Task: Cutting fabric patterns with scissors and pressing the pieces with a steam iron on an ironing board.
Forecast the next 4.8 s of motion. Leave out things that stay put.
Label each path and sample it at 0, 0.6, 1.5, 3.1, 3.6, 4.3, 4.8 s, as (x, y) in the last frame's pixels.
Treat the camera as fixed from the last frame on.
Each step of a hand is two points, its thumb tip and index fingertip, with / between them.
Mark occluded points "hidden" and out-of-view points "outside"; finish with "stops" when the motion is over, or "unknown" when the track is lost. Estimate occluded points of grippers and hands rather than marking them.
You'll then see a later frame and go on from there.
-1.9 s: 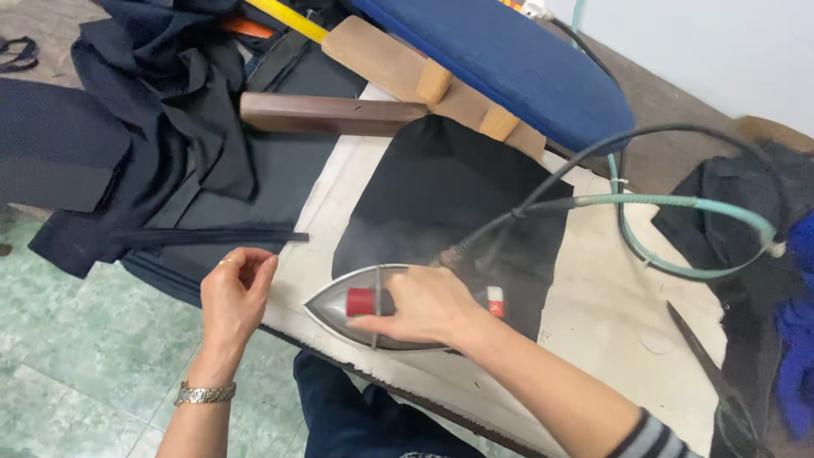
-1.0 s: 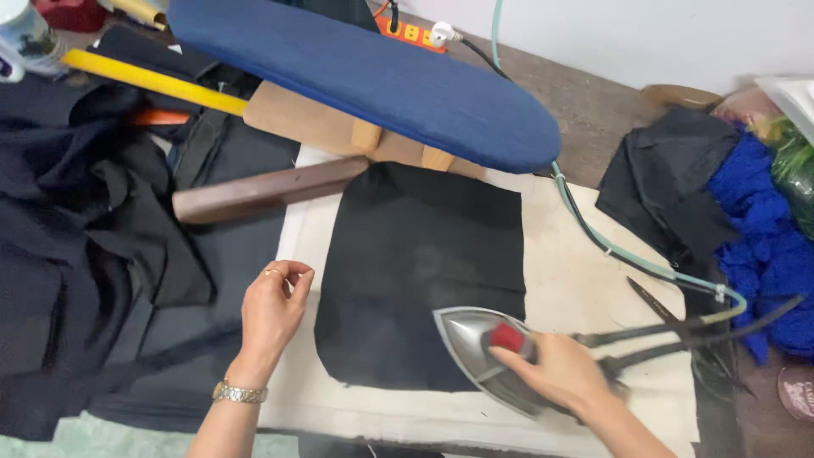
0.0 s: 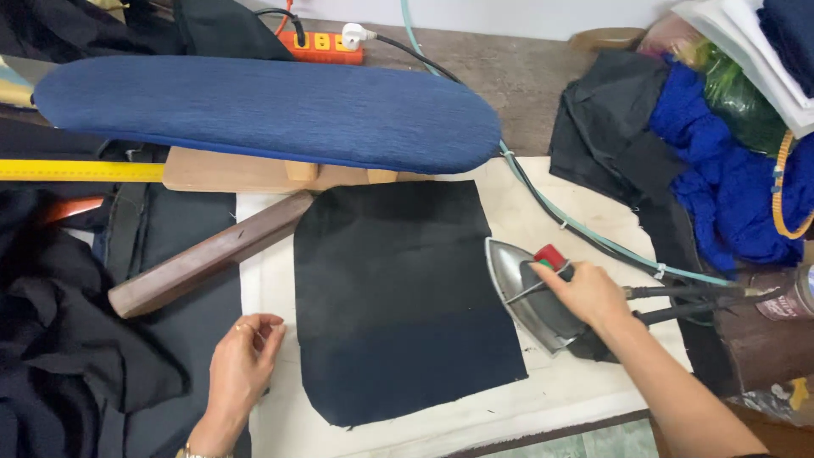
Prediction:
steam iron with red button: (553, 300) (597, 286) (597, 286) (500, 277) (421, 314) (516, 274) (596, 283)
black fabric piece with rounded corner: (404, 299) (399, 300) (424, 375) (417, 367) stops
left hand: (280, 329)/(280, 328) (310, 406)/(297, 385) outside unknown
right hand: (531, 265)/(557, 289) (518, 392)/(499, 365) (557, 456)/(549, 453) (477, 285)/(507, 280) (401, 351)/(428, 317) (485, 253)/(519, 267) (608, 271)/(621, 271)

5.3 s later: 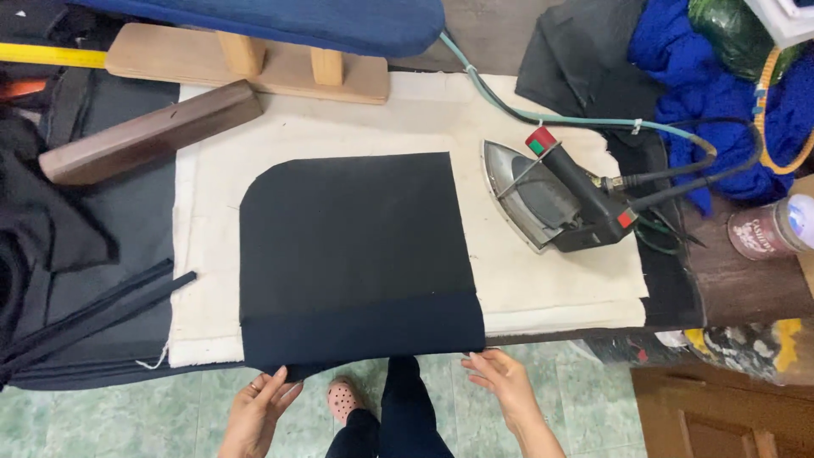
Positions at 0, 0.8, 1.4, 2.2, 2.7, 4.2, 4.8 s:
black fabric piece with rounded corner: (359, 265) (353, 219) (354, 214) (351, 210) (355, 210) (354, 210) (352, 220)
left hand: (283, 370)/(273, 382) (256, 232)/(256, 216) (277, 200)/(270, 206) (280, 186)/(267, 181) (277, 181)/(266, 172) (277, 181)/(263, 173) (262, 205)/(247, 197)
right hand: (474, 356)/(473, 357) (449, 208)/(447, 190) (437, 192)/(457, 195) (440, 190)/(462, 197) (450, 195)/(459, 207) (450, 202)/(463, 212) (459, 245)/(467, 255)

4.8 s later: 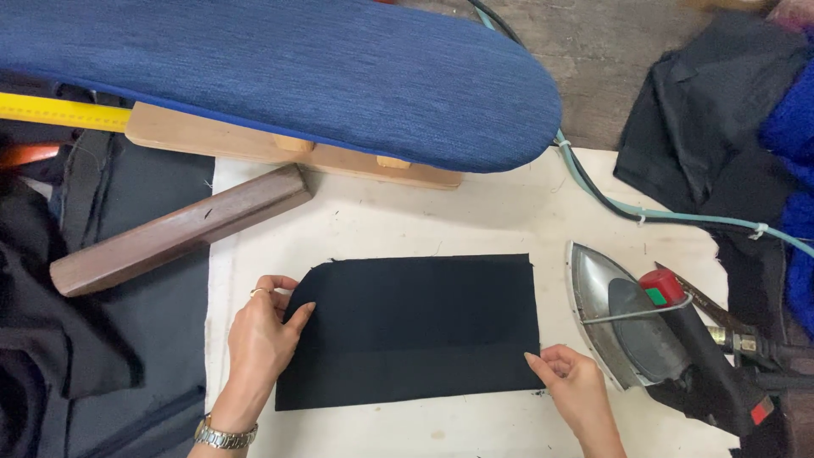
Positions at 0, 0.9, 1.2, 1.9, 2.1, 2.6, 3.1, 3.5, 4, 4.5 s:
left hand: (310, 306)/(293, 293) (326, 281)/(311, 265) (326, 277)/(311, 265) (340, 300)/(337, 273) (365, 350)/(375, 314) (363, 350)/(363, 304) (367, 347)/(369, 297) (451, 349)/(439, 294) (463, 362)/(447, 297) (397, 322)/(384, 271)
right hand: (528, 355)/(536, 367) (521, 331)/(530, 345) (522, 329)/(532, 345) (555, 340)/(553, 348) (531, 366)/(520, 351) (511, 358)/(501, 343) (501, 347)/(493, 327) (460, 321)/(471, 278) (457, 317)/(472, 275) (462, 311)/(479, 270)

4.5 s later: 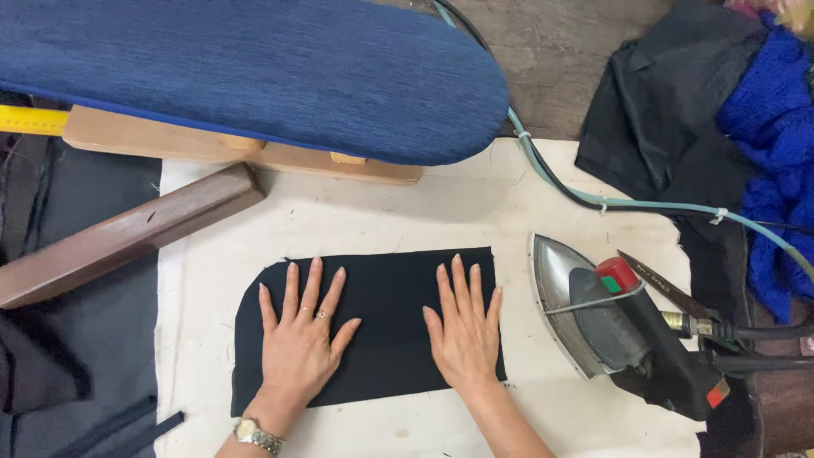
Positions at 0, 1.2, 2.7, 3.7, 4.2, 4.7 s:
steam iron with red button: (619, 321) (616, 319) (309, 387) (585, 384) (639, 387) (595, 317)
dark wooden pressing block: (130, 235) (130, 235) (130, 235) (229, 312) (332, 380) (403, 379)
left hand: (360, 322)/(344, 271) (211, 389)/(211, 361) (81, 407)/(69, 383) (239, 337)/(227, 286) (348, 397)/(343, 349) (398, 392)/(412, 349)
right hand: (427, 308)/(442, 267) (607, 293)/(620, 319) (227, 443)/(299, 413) (559, 390)/(585, 395) (623, 363)/(654, 394) (580, 286)/(621, 318)

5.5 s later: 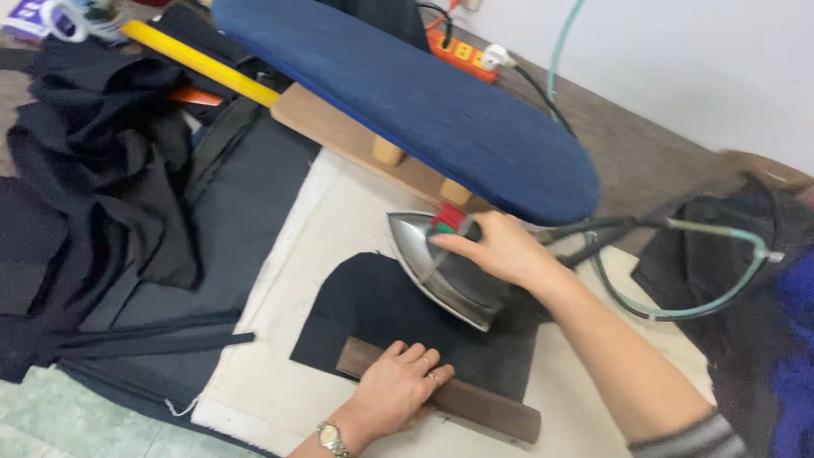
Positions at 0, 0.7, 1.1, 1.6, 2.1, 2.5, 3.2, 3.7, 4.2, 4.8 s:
steam iron with red button: (458, 267) (329, 197) (317, 189) stops
black fabric piece with rounded corner: (404, 328) (404, 328) (404, 328) (404, 328) (413, 331) (415, 331) (449, 333) (608, 433) (522, 368) (520, 358)
dark wooden pressing block: (439, 392) (411, 383) (426, 387) (410, 401) (341, 446) stops
left hand: (429, 406)/(447, 371) (425, 390)/(422, 393) (425, 382)/(443, 369) (388, 421)/(422, 382) (331, 399)/(338, 375) (321, 368)/(335, 363) (336, 358)/(345, 351) outside outside/(465, 447) (416, 335)/(440, 334)
right hand: (433, 237)/(473, 252) (269, 140)/(311, 168) (515, 258)/(505, 264) (544, 425)/(541, 419) (511, 429)/(503, 411) (518, 421)/(510, 417) (575, 417)/(566, 407) (672, 305)/(652, 296) (596, 435)/(595, 432) outside

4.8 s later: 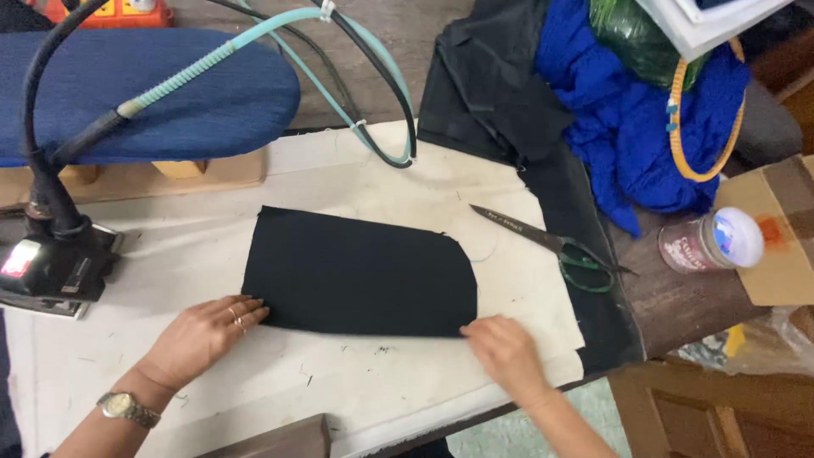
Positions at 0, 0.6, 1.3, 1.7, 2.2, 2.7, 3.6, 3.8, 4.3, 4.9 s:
black fabric piece with rounded corner: (361, 275) (372, 260) (384, 289) stops
large green-handled scissors: (551, 242) (551, 242) (551, 242) (551, 242) (549, 253) (553, 378) (513, 368) (516, 366) (533, 338) (536, 332)
left hand: (243, 325)/(266, 308) (227, 335)/(254, 309) (358, 311)/(349, 260) (335, 308)/(318, 258) (470, 358)/(483, 336) (470, 347)/(473, 339) (473, 342)/(472, 337) stops
right hand: (468, 337)/(462, 331) (517, 303)/(510, 285) (377, 306)/(383, 266) (576, 262)/(574, 233) (583, 282)/(562, 245) (544, 396)/(539, 387) (511, 367)/(504, 399) (510, 363)/(511, 398) (528, 342)/(535, 370) (526, 336)/(547, 359)

